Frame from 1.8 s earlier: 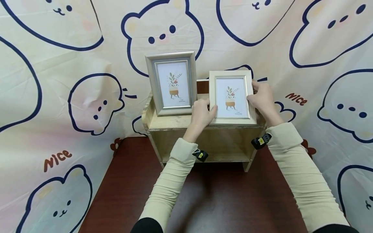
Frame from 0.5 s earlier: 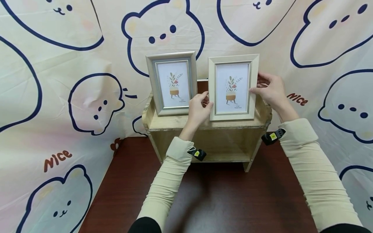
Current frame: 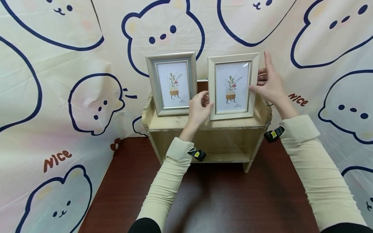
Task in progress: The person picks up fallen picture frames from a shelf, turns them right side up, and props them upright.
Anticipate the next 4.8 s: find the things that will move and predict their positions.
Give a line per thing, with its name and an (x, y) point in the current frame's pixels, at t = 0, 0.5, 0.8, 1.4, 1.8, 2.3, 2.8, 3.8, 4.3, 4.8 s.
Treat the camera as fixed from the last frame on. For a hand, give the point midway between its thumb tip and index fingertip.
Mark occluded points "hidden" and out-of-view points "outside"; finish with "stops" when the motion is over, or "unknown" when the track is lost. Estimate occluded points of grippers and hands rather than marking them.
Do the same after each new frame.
left hand: (207, 98) (208, 98) (209, 99) (211, 101) (213, 102) (214, 102) (215, 104) (218, 105) (218, 105) (215, 103)
right hand: (253, 68) (249, 65) (249, 65) (247, 63) (246, 61) (242, 55) (239, 53) (233, 58) (226, 66) (229, 67)

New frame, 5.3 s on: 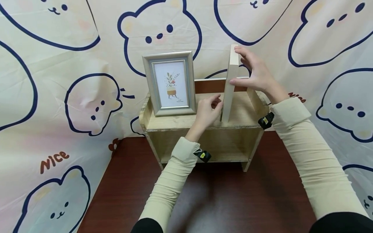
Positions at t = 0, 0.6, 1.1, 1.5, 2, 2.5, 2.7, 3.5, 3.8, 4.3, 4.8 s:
cream picture frame with plant print: (231, 83) (230, 83) (229, 83) (224, 84) stops
left hand: (217, 98) (212, 98) (205, 94) (205, 98) (203, 102) (216, 100) (221, 99) (218, 98) stops
right hand: (228, 66) (228, 66) (225, 66) (218, 66) (209, 69) (209, 69) unknown

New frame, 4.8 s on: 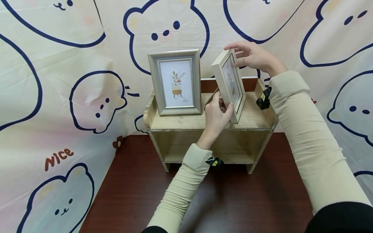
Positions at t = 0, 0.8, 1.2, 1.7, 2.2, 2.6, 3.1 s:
left hand: (225, 99) (220, 97) (218, 96) (217, 95) (217, 97) (216, 97) (211, 90)
right hand: (225, 55) (231, 54) (234, 54) (237, 54) (238, 53) (242, 55) (251, 56)

